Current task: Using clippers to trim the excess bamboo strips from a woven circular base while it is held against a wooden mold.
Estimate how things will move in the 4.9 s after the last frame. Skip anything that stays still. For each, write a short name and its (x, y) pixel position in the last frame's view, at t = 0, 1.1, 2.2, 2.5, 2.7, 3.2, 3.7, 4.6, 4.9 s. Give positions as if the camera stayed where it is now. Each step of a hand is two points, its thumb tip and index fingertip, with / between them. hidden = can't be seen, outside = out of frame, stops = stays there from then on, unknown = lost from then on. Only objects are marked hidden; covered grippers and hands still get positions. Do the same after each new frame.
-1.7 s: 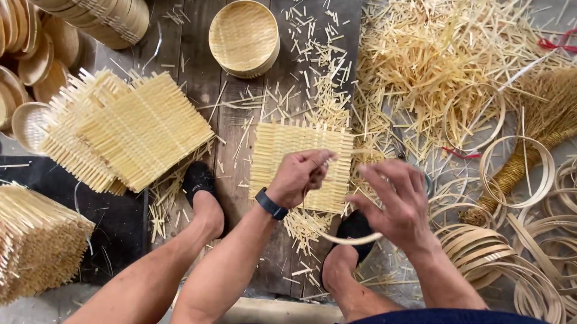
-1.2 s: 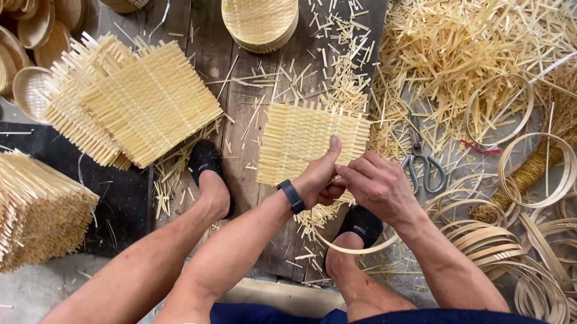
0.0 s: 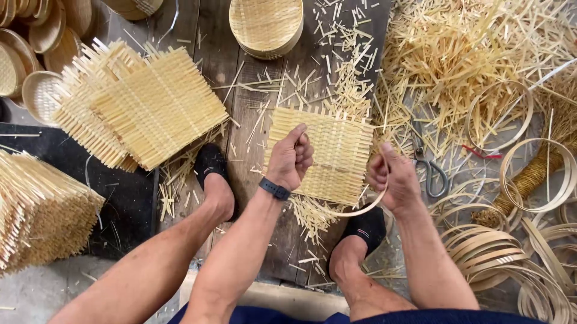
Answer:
woven bamboo mat: (323, 155) (323, 155) (323, 155) (327, 163) (336, 158) (322, 163) (322, 164) (313, 175) (310, 172)
bamboo hoop: (339, 173) (329, 164) (327, 163) (325, 170) (328, 167) (319, 166) (321, 165) (314, 176) (310, 170)
left hand: (302, 125)/(299, 142) (294, 155)/(292, 151) (292, 157)/(287, 152) (313, 139)/(308, 132) (322, 133)/(325, 127) (319, 134)/(319, 131) (318, 125)/(317, 128) (285, 152)/(281, 153) (284, 150)/(283, 156)
right hand: (386, 146)/(380, 166) (363, 165)/(368, 162) (363, 161)/(369, 156) (316, 183)/(337, 147) (296, 200)/(301, 164) (320, 156)/(323, 138) (334, 120)/(338, 123) (291, 141)/(309, 141) (286, 139)/(308, 146)

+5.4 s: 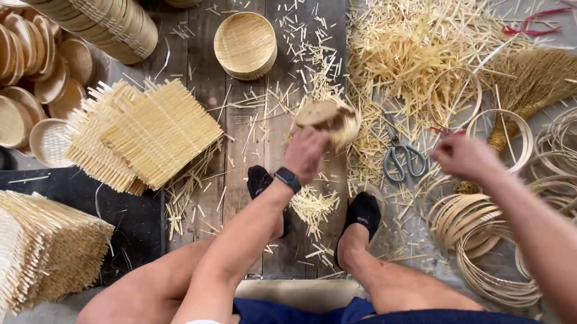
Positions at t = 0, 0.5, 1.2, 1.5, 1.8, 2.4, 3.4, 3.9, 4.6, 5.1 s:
woven bamboo mat: (343, 128) (334, 118) (326, 126) (324, 127) (321, 127) hidden hidden hidden hidden hidden
round wooden mold: (323, 117) (327, 146) (323, 149) (326, 151) (326, 154) (324, 154) (323, 150) (323, 155) (319, 151) (324, 154)
metal clippers: (399, 149) (397, 155) (365, 154) (366, 144) (368, 146) stops
left hand: (323, 142)/(324, 142) (335, 164)/(335, 125) (342, 158)/(312, 130) (340, 166)/(321, 131) (332, 171)/(328, 131) (336, 167)/(324, 131) (339, 169)/(323, 132) (326, 176)/(336, 139) (334, 170)/(323, 131) (336, 174)/(331, 136)
right hand: (431, 155)/(438, 154) (393, 175)/(410, 166) (366, 167)/(387, 163) (366, 154)/(389, 144) (368, 155)/(388, 148) (376, 154)/(386, 149) (380, 155)/(388, 151) (369, 158)/(385, 152) (376, 159)/(383, 159) (375, 158)/(382, 154)

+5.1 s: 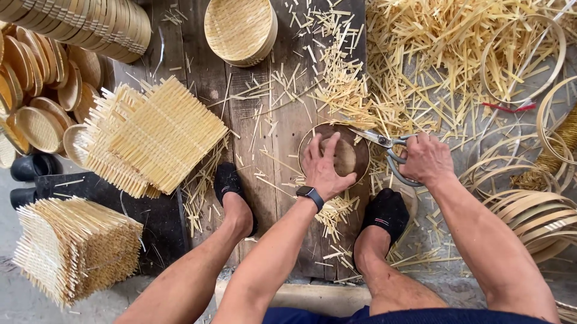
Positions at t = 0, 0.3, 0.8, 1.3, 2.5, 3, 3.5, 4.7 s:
bamboo hoop: hidden hidden hidden hidden (343, 166) (340, 151) (357, 161) (334, 159)
round wooden mold: (334, 157) (334, 157) (334, 159) (334, 159) (343, 167) (340, 153) (358, 166) (424, 170)
metal clippers: (389, 147) (385, 151) (389, 148) (403, 136) (457, 144) stops
left hand: (351, 180)/(343, 137) (354, 175)/(339, 134) (344, 183)/(348, 143) (337, 185)/(353, 144) (313, 152)/(309, 148) (320, 172)/(323, 167) (331, 182)/(333, 171) (311, 193)/(326, 178)
right hand: (403, 154)/(414, 148) (384, 165)/(409, 153) (400, 157)/(418, 156) (412, 156)/(427, 159) (373, 170)/(377, 171) (370, 168)/(373, 163) (380, 173)/(404, 156) (438, 174)/(433, 159)

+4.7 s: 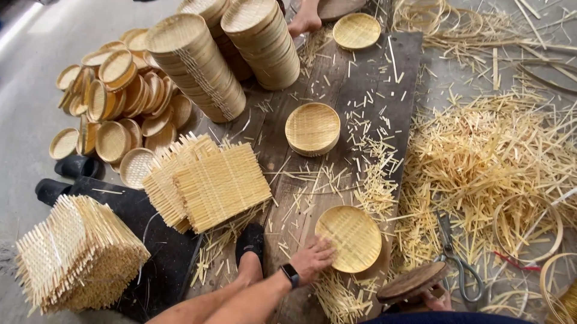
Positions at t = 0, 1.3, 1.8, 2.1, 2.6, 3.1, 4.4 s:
woven bamboo mat: (348, 238) (316, 124) stops
round wooden mold: (412, 283) (358, 250) (356, 243) (355, 238) (355, 238) hidden hidden
woven bamboo mat: (222, 186) (222, 186) (222, 179) (224, 179) (274, 140) (355, 245) (355, 240)
bamboo hoop: (561, 288) (561, 288) (561, 288) (561, 288) (561, 288) (561, 288) outside
left hand: (319, 262)/(336, 253) (334, 236)/(330, 226) (228, 204)/(222, 183) (232, 212)/(224, 182) (267, 192)/(276, 173) (318, 232)/(300, 217) (333, 207)/(321, 191)
right hand: (424, 289)/(421, 276) (382, 262)/(393, 260) unknown

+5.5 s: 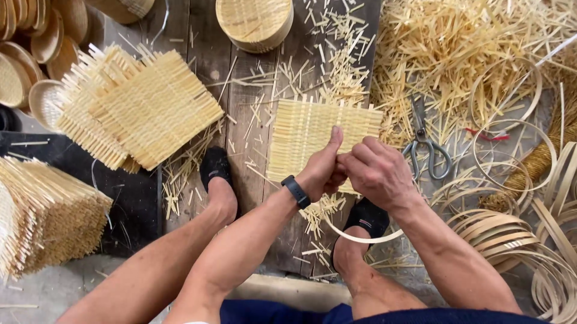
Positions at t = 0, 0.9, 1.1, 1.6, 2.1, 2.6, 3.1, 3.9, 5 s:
woven bamboo mat: (323, 144) (323, 144) (323, 144) (323, 144) (323, 144) (323, 144) (330, 157) (349, 141) (323, 151)
bamboo hoop: (362, 200) (336, 178) (335, 159) (324, 160) (323, 167) (323, 166) (320, 170) (326, 149) (321, 148)
left hand: (335, 126)/(331, 167) (313, 126)/(304, 138) (301, 123)/(304, 136) (290, 149)/(288, 143) (290, 150)/(287, 148) (293, 153)/(289, 149) (299, 139)/(296, 132) (326, 117)/(329, 116) (321, 114)/(320, 121)
right hand: (342, 168)/(343, 161) (370, 153)/(368, 175) (387, 151)/(369, 153) (360, 158)/(366, 150) (362, 163)/(365, 160) (363, 167)/(368, 164) (344, 184)/(357, 158) (305, 183)/(306, 154) (345, 118)/(341, 121)

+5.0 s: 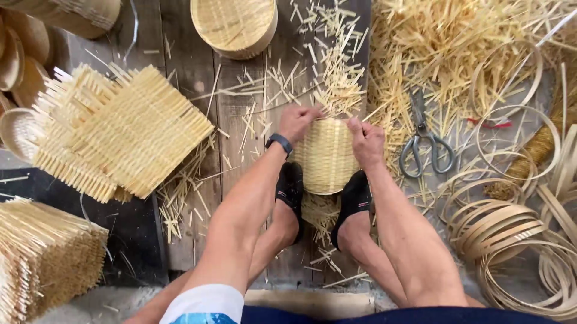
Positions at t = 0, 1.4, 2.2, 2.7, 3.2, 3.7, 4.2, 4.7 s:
round wooden mold: hidden (342, 158) (336, 160) (341, 163) (341, 163) (340, 164) (339, 163) (338, 169)
metal clippers: (422, 137) (421, 160) (396, 168) (386, 171) (393, 164) (389, 157) (381, 157) (376, 156)
woven bamboo mat: (328, 153) (342, 124) (339, 124) (340, 129) (340, 130) (336, 132) (329, 132) (325, 138)
left hand: (324, 116)/(322, 123) (358, 173)/(346, 130) (349, 183)/(338, 142) (368, 173)/(328, 141) (361, 175)/(329, 137) (350, 189)/(345, 141) (355, 180)/(336, 142) (344, 190)/(350, 149)
right hand: (351, 120)/(346, 122) (411, 181)/(422, 170) (383, 182)/(390, 189) (393, 185)/(409, 179) (406, 168)/(415, 169) (394, 169)/(417, 164) (384, 169)/(408, 158) (381, 165)/(404, 159)

